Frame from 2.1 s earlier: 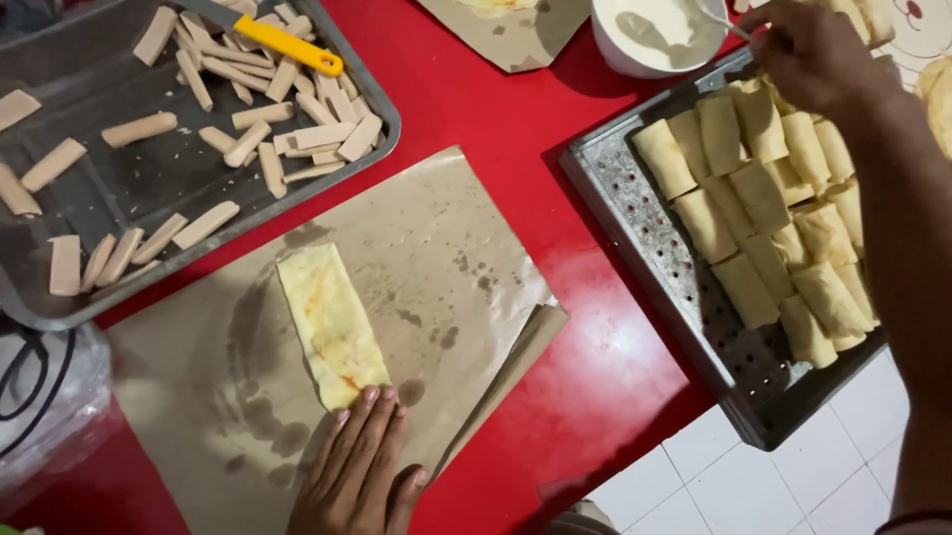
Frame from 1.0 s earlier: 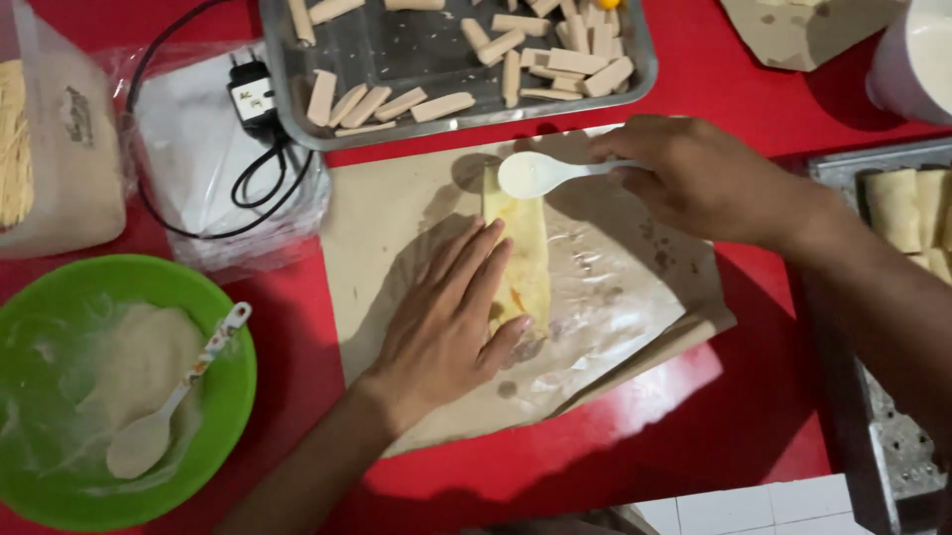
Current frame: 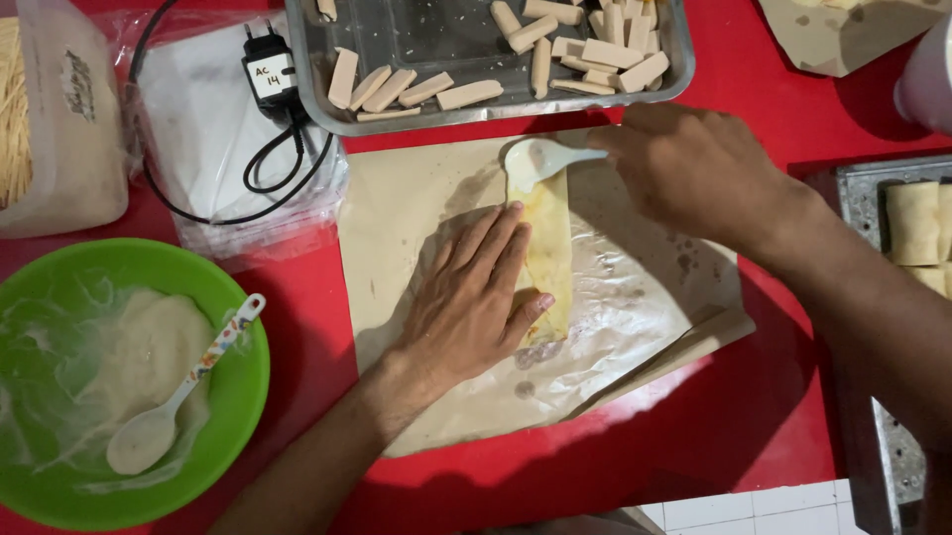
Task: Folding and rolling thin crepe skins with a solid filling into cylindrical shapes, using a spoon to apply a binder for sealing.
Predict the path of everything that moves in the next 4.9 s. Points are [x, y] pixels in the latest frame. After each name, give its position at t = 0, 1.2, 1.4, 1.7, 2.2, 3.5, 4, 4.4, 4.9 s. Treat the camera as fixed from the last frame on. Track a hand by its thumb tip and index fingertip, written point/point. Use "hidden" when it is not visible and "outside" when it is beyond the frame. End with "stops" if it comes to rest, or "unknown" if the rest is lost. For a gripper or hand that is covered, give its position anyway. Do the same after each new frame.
plain white plastic spoon: [565, 156] [586, 158] [596, 144] [589, 168] [599, 163] hidden hidden hidden [582, 177]
left hand: [551, 300]/[524, 224] [549, 296]/[525, 223] [549, 297]/[525, 225] [548, 297]/[525, 223] [548, 296]/[525, 223] [529, 275]/[523, 217] [538, 283]/[530, 225] stops
right hand: [625, 147]/[591, 138] [649, 147]/[616, 138] [672, 131]/[652, 129] [654, 159]/[631, 149] [657, 146]/[648, 151] unknown

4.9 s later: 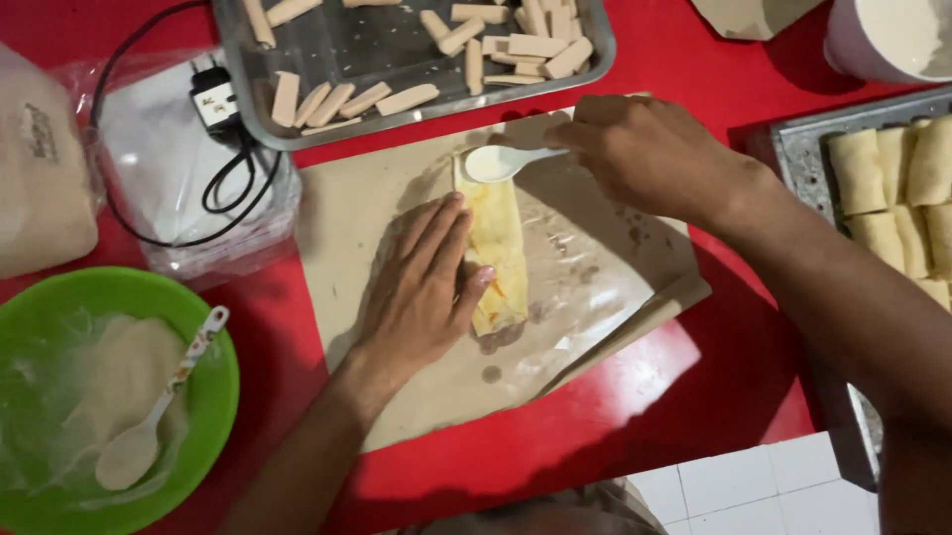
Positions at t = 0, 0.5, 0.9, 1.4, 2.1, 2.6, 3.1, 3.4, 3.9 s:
plain white plastic spoon: [521, 158] [525, 136] [520, 131] [949, 4] [945, 54] [924, 71] stops
left hand: [489, 268]/[468, 209] [489, 271]/[462, 211] [491, 271]/[464, 210] [489, 269]/[472, 211] [470, 269]/[454, 208] [458, 291]/[473, 297] [479, 305]/[471, 317] [471, 305]/[471, 315] [483, 328]/[475, 305]
right hand: [586, 152]/[552, 137] [609, 108]/[564, 108] [590, 119]/[574, 112] outside/[943, 14] outside [559, 296]/[545, 287] [519, 313]/[533, 310] [515, 318]/[513, 304] [516, 288]/[506, 291]

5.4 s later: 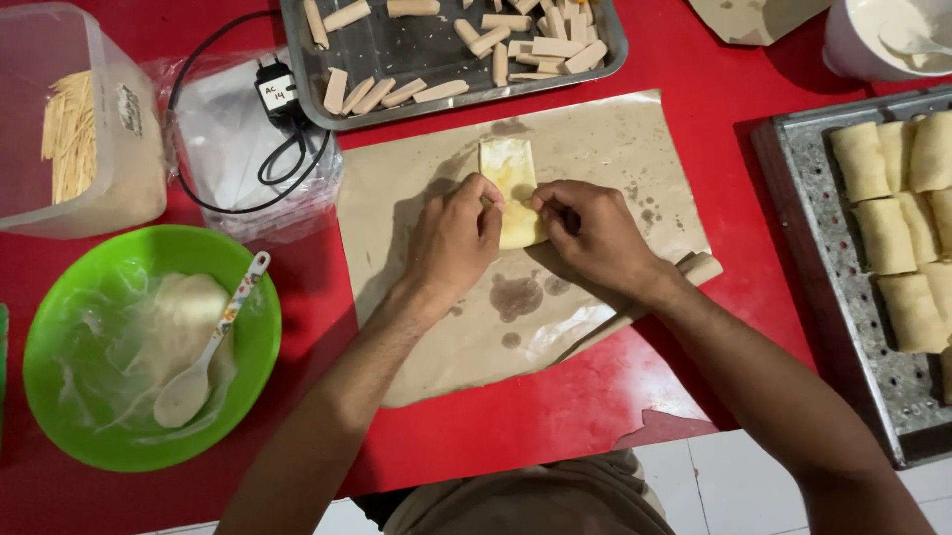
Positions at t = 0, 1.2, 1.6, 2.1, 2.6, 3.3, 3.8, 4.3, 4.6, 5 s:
left hand: [494, 210]/[492, 206] [513, 247]/[512, 214] [509, 248]/[507, 210] [511, 242]/[502, 211] [508, 230]/[504, 209] [507, 209]/[482, 179] [501, 192]/[479, 170] [499, 192]/[472, 166] [497, 205]/[475, 171] [497, 214]/[476, 178]
right hand: [546, 215]/[535, 207] [525, 249]/[518, 209] [527, 243]/[520, 204] [531, 239]/[519, 202] [529, 233]/[522, 203] [538, 203]/[542, 177] [534, 191]/[542, 169] [537, 191]/[543, 183] [541, 187]/[543, 179] [493, 186]/[475, 172]

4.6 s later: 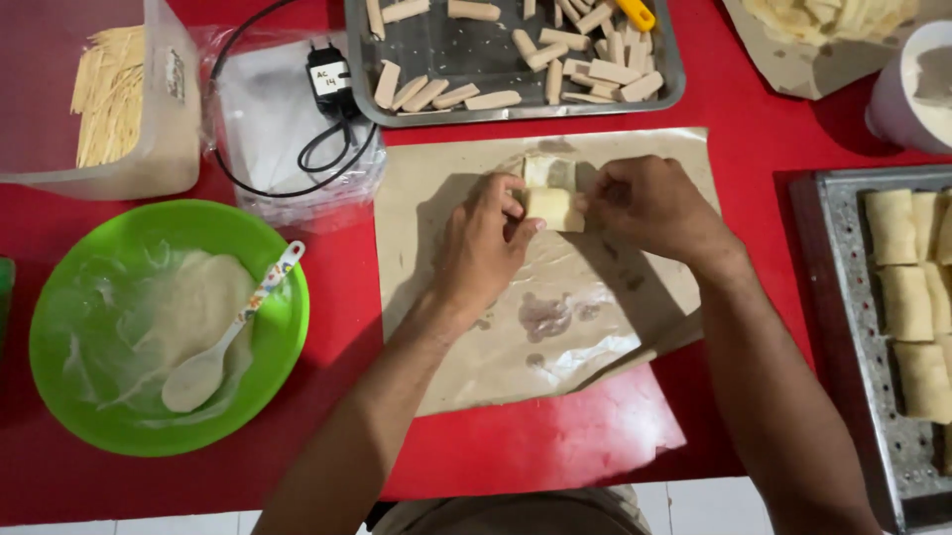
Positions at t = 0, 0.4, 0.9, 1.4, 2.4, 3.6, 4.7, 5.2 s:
filled yellow crepe: [552, 201] [549, 208] [552, 208] [564, 206] [555, 205] [557, 197] [564, 186] [560, 175]
left hand: [538, 223]/[520, 186] [535, 231]/[520, 193] [539, 238]/[525, 194] [544, 233]/[561, 195] [540, 235]/[555, 193] [544, 221]/[546, 183] [544, 200]/[538, 178] [541, 186]/[531, 167]
right hand: [584, 211]/[587, 203] [538, 204]/[523, 188] [555, 205]/[549, 188] [581, 234]/[580, 202] [579, 241]/[579, 202] [579, 231]/[574, 197] [584, 217]/[575, 186] [582, 198]/[585, 166]

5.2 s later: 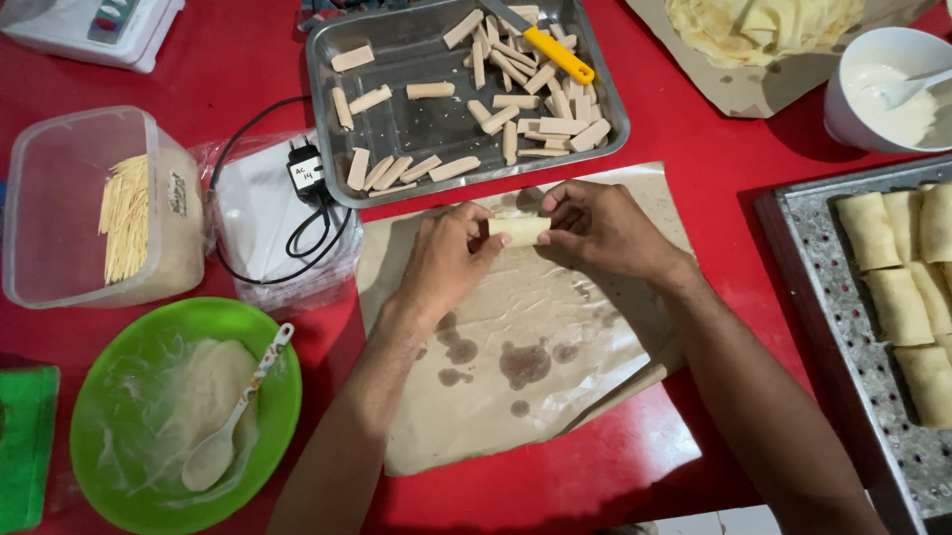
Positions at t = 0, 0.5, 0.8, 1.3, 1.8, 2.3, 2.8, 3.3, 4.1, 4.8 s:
left hand: [502, 241]/[493, 224] [502, 224]/[482, 213] [501, 224]/[483, 212] [501, 226]/[492, 218] [500, 228]/[489, 224] [498, 221]/[488, 210] [495, 218]/[493, 208] [489, 221]/[488, 203] [510, 250]/[521, 205] [519, 229]/[522, 192]
right hand: [540, 248]/[539, 218] [540, 230]/[545, 209] [540, 232]/[545, 214] [542, 218]/[535, 218] [542, 217]/[538, 220] [540, 211]/[534, 202] [537, 210]/[530, 205] [539, 209]/[530, 202] [557, 199]/[548, 191] [572, 177]/[568, 176]

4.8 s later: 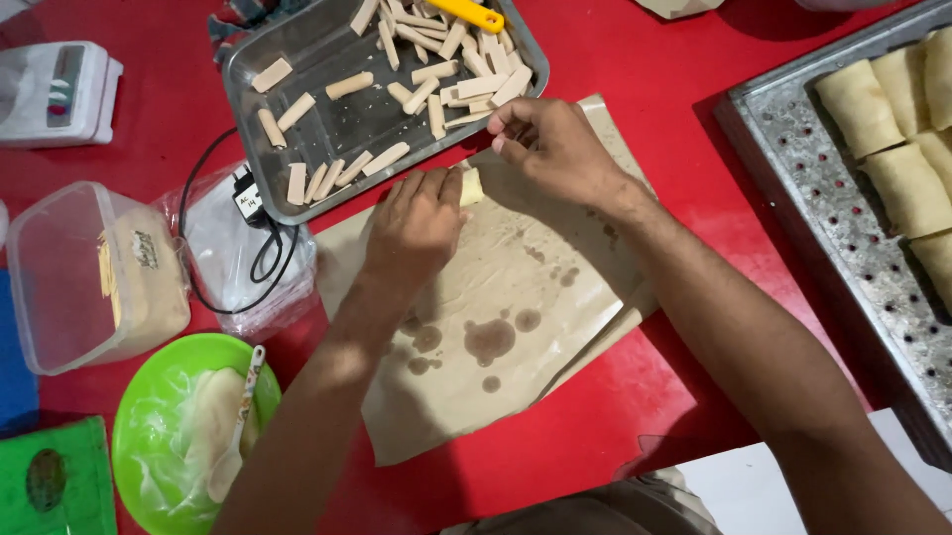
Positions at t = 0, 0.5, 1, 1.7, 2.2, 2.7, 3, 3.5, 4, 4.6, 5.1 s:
filled yellow crepe: [463, 187] [461, 178] [450, 178] [459, 196] [459, 210] [452, 273] [452, 287] [470, 283] [474, 270] hidden hidden
left hand: [462, 206]/[454, 168] [449, 180]/[452, 161] [452, 180]/[448, 165] [458, 175]/[474, 185] [476, 211]/[467, 192] [456, 282]/[449, 254] [459, 299]/[457, 269] [467, 283]/[462, 279] [479, 281]/[463, 275] [477, 281]/[466, 279] [477, 283]/[466, 289]
right hand: [495, 141]/[492, 141] [491, 141]/[488, 138] [478, 162]/[472, 152] [456, 192]/[452, 174] [463, 205]/[458, 184] [467, 277]/[463, 257] [474, 302]/[477, 281] [490, 262]/[483, 265] [488, 268]/[476, 267] [482, 273]/[478, 269] [482, 271]/[468, 273]

